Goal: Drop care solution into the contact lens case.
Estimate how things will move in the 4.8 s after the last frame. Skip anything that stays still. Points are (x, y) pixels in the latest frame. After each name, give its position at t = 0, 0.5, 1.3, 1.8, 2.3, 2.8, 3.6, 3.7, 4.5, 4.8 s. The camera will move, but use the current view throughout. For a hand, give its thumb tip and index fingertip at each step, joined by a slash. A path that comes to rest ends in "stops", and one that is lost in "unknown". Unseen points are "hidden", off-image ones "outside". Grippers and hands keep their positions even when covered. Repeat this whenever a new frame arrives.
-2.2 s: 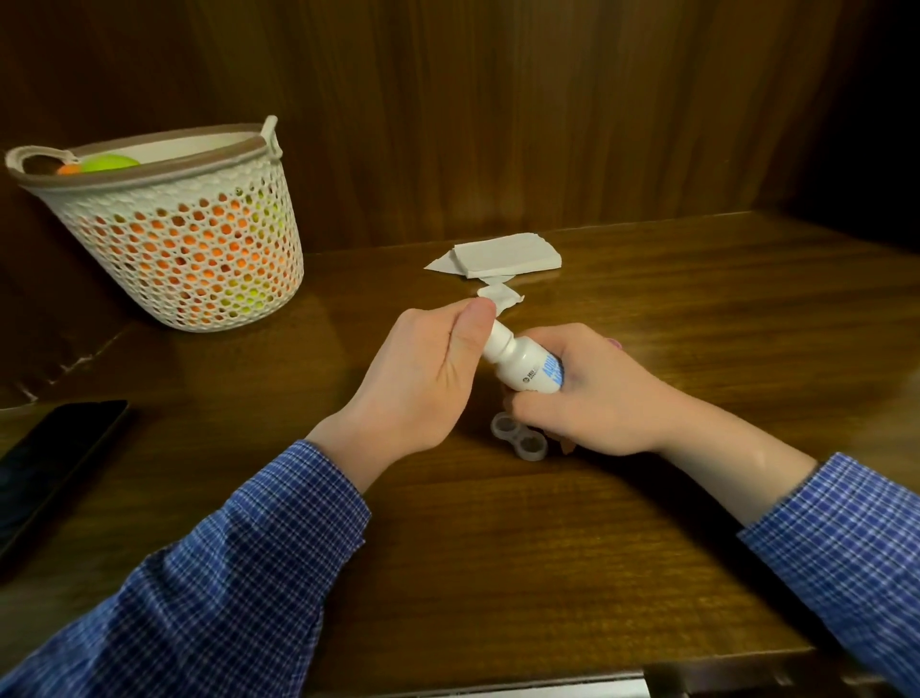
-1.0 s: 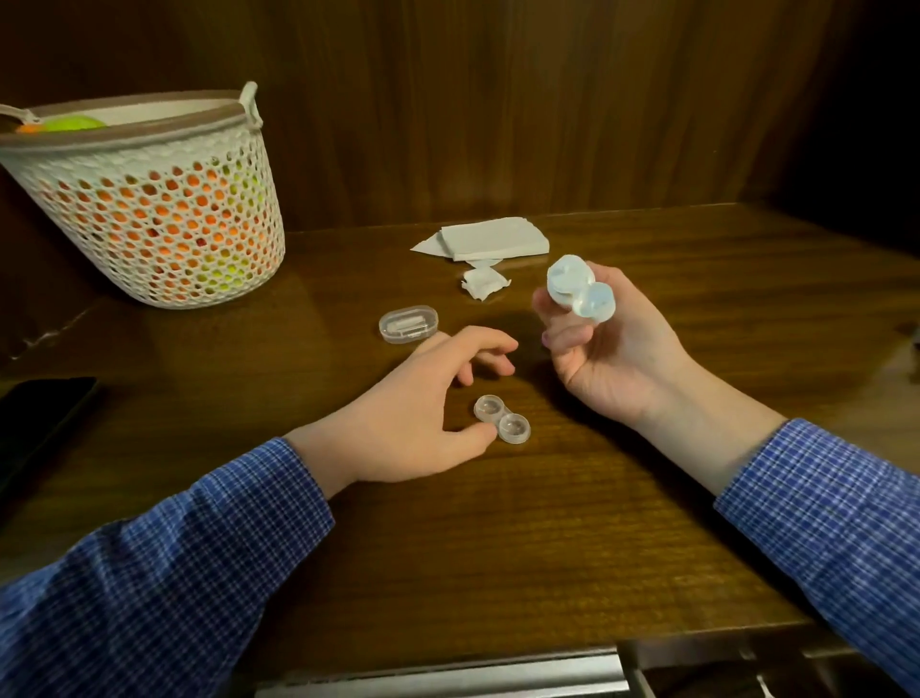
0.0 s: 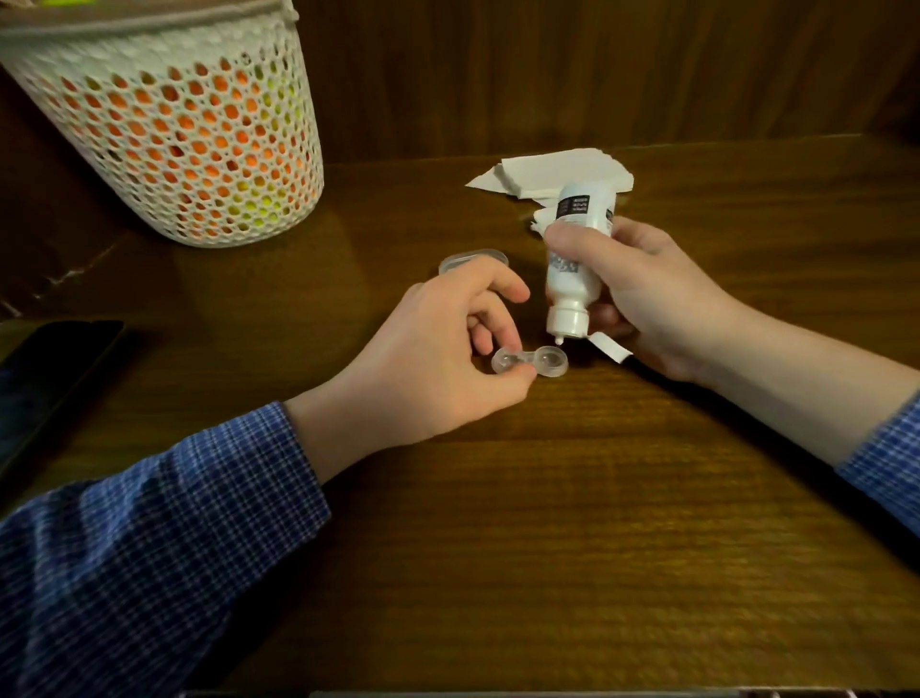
left hand: (536, 367)/(536, 292) (538, 370)/(533, 304) (533, 375)/(525, 328) (532, 372)/(504, 343) (533, 372)/(504, 343) (533, 375)/(512, 343) (534, 378)/(522, 336) stops
right hand: (542, 228)/(548, 247) (532, 242)/(542, 261) (534, 244)/(546, 262) (535, 243)/(545, 259) (536, 244)/(546, 260) (535, 246)/(543, 260) (541, 236)/(545, 253) stops

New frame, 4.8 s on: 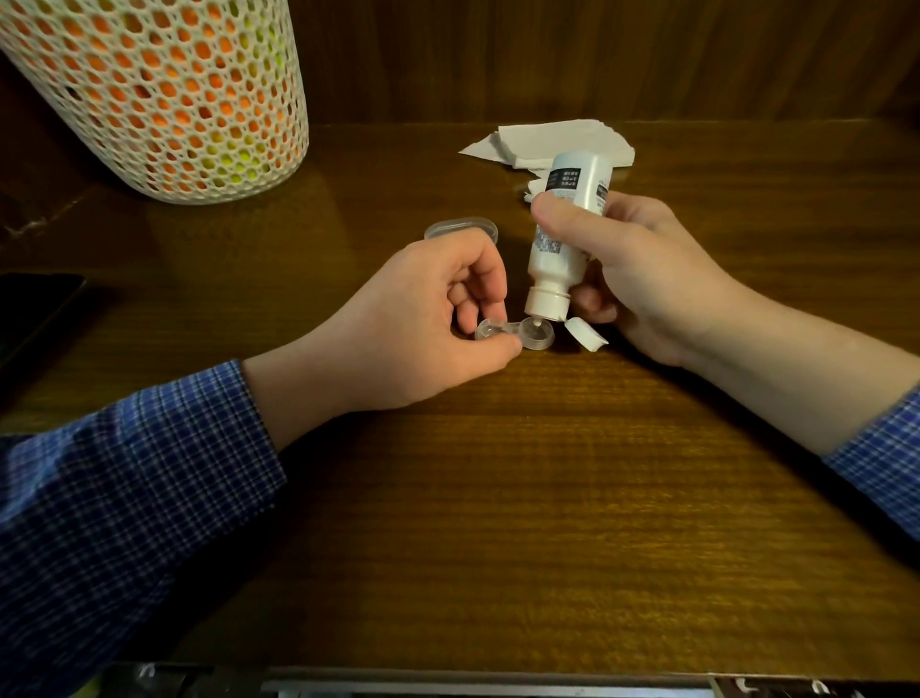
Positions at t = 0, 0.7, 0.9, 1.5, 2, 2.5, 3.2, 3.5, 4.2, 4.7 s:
white care solution bottle: (566, 227) (568, 226) (570, 224) (571, 224) (570, 223) (572, 221) (569, 224) (578, 220) (603, 209) (614, 206)
clear double-well contact lens case: (515, 332) (516, 333) (516, 329) (515, 331) (515, 331) (516, 331) (515, 331) (516, 331) (518, 334) (548, 355)
left hand: (521, 351)/(510, 309) (520, 349)/(507, 307) (520, 345)/(508, 306) (520, 347)/(509, 310) (520, 347)/(511, 307) (522, 348)/(508, 307) (521, 347)/(509, 308) (521, 348)/(511, 306) (542, 362)/(521, 303) (524, 367)/(547, 275)
right hand: (534, 199)/(541, 226) (534, 197)/(540, 225) (537, 194)/(543, 223) (536, 196)/(545, 222) (537, 197)/(541, 221) (534, 195)/(543, 223) (532, 200)/(536, 223) (540, 189)/(544, 222) (586, 153)/(571, 199) (599, 153)/(587, 192)

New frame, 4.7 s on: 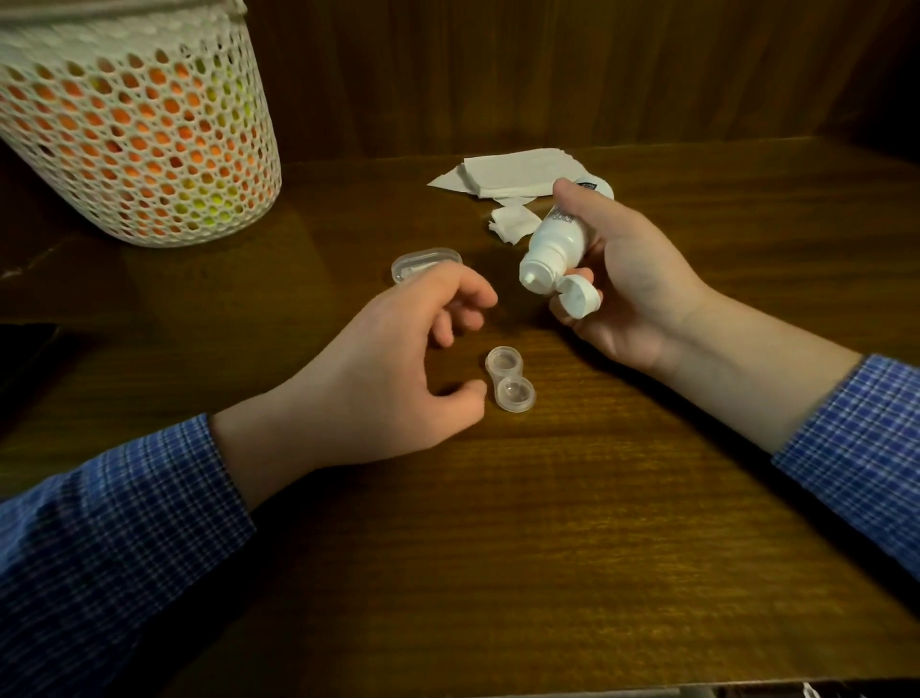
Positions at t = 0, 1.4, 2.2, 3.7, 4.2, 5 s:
white care solution bottle: (565, 235) (570, 243) (544, 248) stops
clear double-well contact lens case: (509, 379) (483, 358) stops
left hand: (486, 391)/(504, 302) (484, 368)/(482, 261) (486, 369)/(478, 264) stops
right hand: (546, 187)/(539, 222) (555, 189)/(553, 218) (508, 218)/(512, 254) (496, 227)/(505, 250) (496, 229)/(501, 248) (499, 232)/(511, 251)

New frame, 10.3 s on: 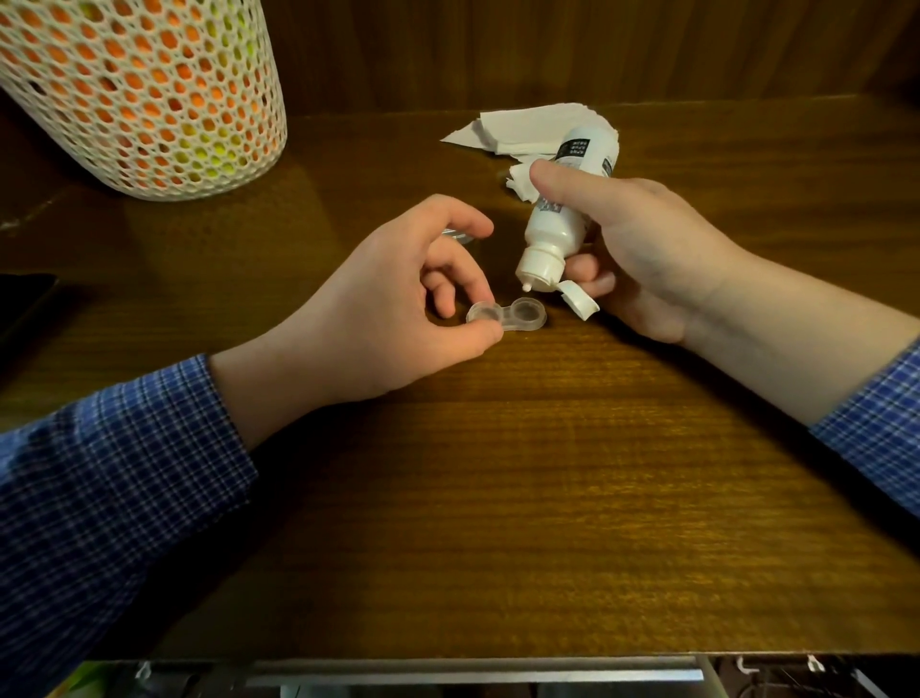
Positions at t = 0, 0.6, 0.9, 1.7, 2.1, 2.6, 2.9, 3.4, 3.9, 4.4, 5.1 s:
white care solution bottle: (569, 200) (552, 198) (550, 200) (554, 197) (554, 200) (552, 201) (553, 200) (553, 200) (620, 163) (588, 163) (568, 164)
left hand: (504, 328)/(499, 227) (522, 333)/(505, 228) (521, 332)/(502, 226) (522, 336)/(504, 226) (506, 339)/(504, 229) (508, 338)/(503, 232) (508, 337)/(503, 234) (506, 337)/(504, 232) (489, 342)/(506, 227) (501, 97)/(477, 96) (465, 66)/(497, 73)
right hand: (526, 169)/(528, 204) (506, 173)/(512, 202) (503, 176)/(513, 204) (512, 167)/(517, 208) (510, 172)/(520, 208) (506, 173)/(514, 206) (504, 177)/(515, 209) (504, 179)/(515, 210) (625, 107)/(583, 149) (593, 112)/(563, 131) (584, 114)/(529, 153)

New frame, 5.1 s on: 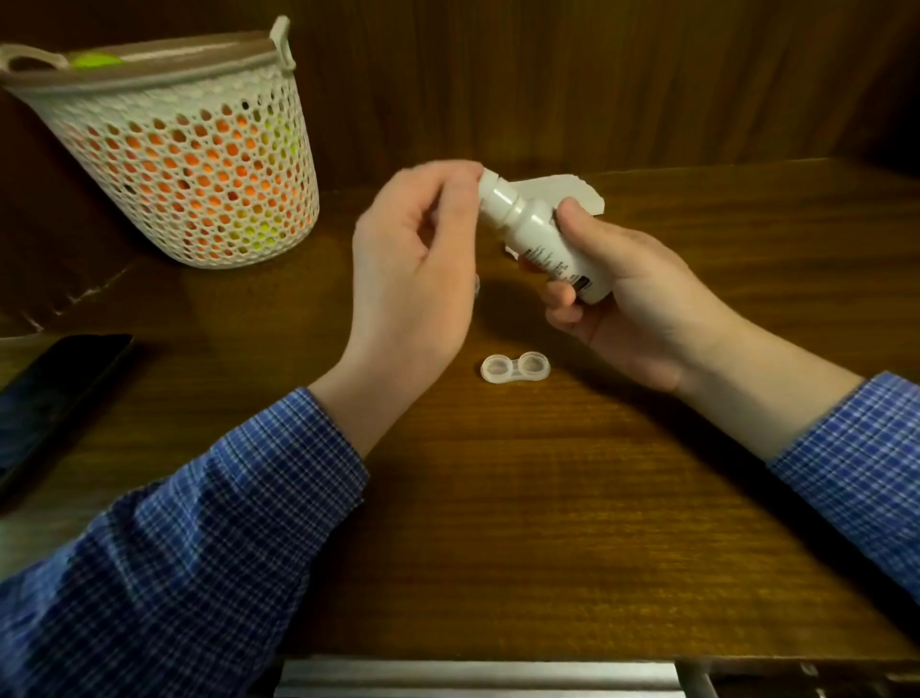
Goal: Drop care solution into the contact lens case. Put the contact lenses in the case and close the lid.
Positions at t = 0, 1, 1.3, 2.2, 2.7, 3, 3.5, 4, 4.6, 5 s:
white care solution bottle: (549, 242) (767, 182) (830, 228) (869, 225) (869, 240) stops
pink lens case lid: hidden (661, 303) (661, 303) (661, 303) (652, 301) (652, 303) (603, 300) (536, 341) (530, 359) (529, 361)
left hand: (458, 183)/(484, 183) (787, 183)/(842, 73) (854, 213)/(907, 154) (718, 116)/outside (509, 380)/(505, 287) (512, 390)/(510, 293) (511, 381)/(507, 291) (510, 384)/(507, 293) (512, 378)/(508, 300) (512, 378)/(509, 303)
right hand: (555, 209)/(516, 234) (758, 200)/(813, 142) (822, 234)/(877, 195) (856, 246)/outside (632, 312)/(635, 266) (640, 315)/(633, 297) (606, 314)/(599, 295) (529, 359)/(536, 344) (526, 377)/(526, 364) (527, 376)/(524, 364)

